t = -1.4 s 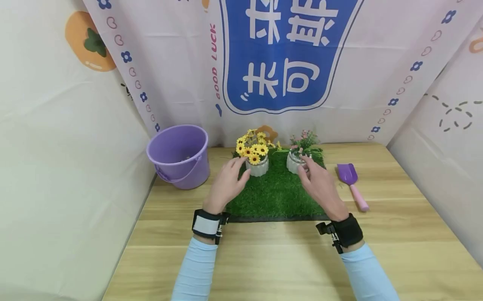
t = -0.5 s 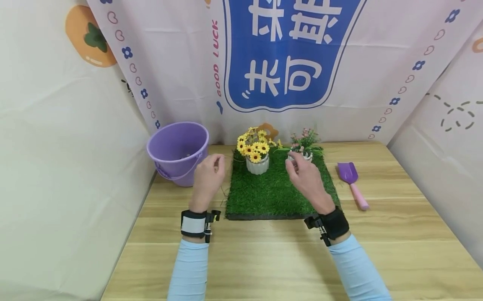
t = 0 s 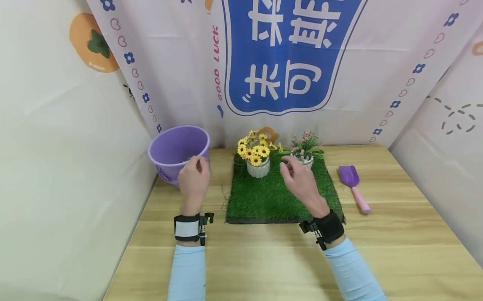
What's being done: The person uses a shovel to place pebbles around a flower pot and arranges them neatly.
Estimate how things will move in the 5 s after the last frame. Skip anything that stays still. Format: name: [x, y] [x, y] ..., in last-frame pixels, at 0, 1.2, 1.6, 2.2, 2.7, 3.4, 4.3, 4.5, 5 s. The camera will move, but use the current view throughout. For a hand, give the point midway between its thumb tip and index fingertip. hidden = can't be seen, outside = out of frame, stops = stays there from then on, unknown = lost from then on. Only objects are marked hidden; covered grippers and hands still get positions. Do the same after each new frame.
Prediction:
left hand: [198, 159] [161, 162] [154, 164] [151, 164] [154, 165] [153, 164] [157, 162] stops
right hand: [275, 162] [267, 168] [259, 167] [248, 167] [242, 170] [238, 170] [239, 172] stops

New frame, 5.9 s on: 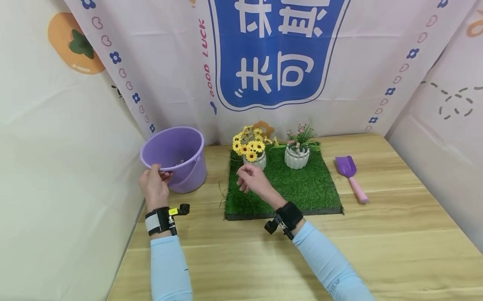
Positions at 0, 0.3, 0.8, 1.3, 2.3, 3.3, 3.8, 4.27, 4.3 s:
purple plastic bucket with pebbles: [175, 158] [179, 160] [187, 163] [192, 169] [199, 178] [207, 185] [210, 190] [215, 191] [215, 191]
left hand: [155, 165] [154, 166] [155, 166] [157, 168] [162, 174] [167, 174] [170, 183] [174, 186] [174, 186]
right hand: [231, 173] [231, 174] [231, 174] [227, 170] [229, 168] [235, 171] [240, 178] [245, 182] [246, 182]

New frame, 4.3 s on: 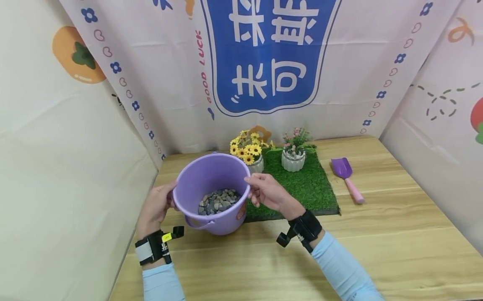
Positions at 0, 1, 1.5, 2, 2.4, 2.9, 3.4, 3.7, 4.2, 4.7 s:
left hand: [172, 189] [174, 193] [181, 190] [181, 186] stops
right hand: [242, 183] [244, 187] [244, 186] [244, 185] [263, 182] [296, 174] [317, 169] [328, 170] [333, 172] [337, 175]

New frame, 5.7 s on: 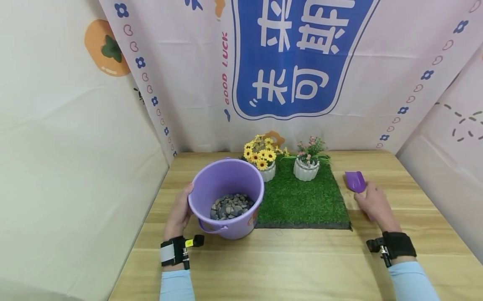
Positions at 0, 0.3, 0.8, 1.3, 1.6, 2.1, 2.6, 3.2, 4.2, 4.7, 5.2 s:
purple shovel with pink handle: [360, 192] [359, 193] [360, 193] [359, 193] [358, 192] [361, 191] [357, 182] [345, 177] [331, 163] [320, 159] [311, 159]
right hand: [354, 187] [352, 190] [349, 197] [350, 198] [352, 194] [354, 191] [350, 186] [342, 183] [337, 174] [330, 170] [323, 164]

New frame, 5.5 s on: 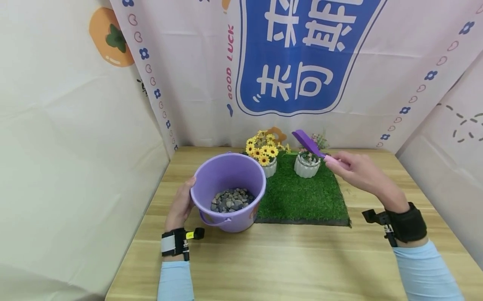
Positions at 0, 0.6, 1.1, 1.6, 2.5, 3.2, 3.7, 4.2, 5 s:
purple shovel with pink handle: [323, 156] [311, 161] [304, 165] [291, 162] [270, 166] [263, 174] [256, 183] [242, 187] [243, 195]
right hand: [321, 164] [312, 168] [305, 170] [293, 167] [275, 168] [268, 173] [258, 177] [245, 181] [242, 188]

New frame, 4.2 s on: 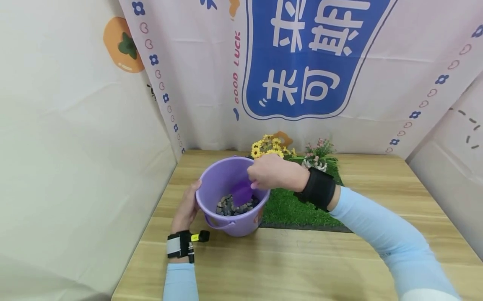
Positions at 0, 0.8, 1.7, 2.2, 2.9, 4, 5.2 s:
purple shovel with pink handle: [246, 190] [247, 198] [250, 199] [241, 200] [237, 200] [236, 194] [239, 188]
right hand: [249, 184] [246, 191] [246, 186] [240, 195] [236, 198] [235, 192] [239, 186]

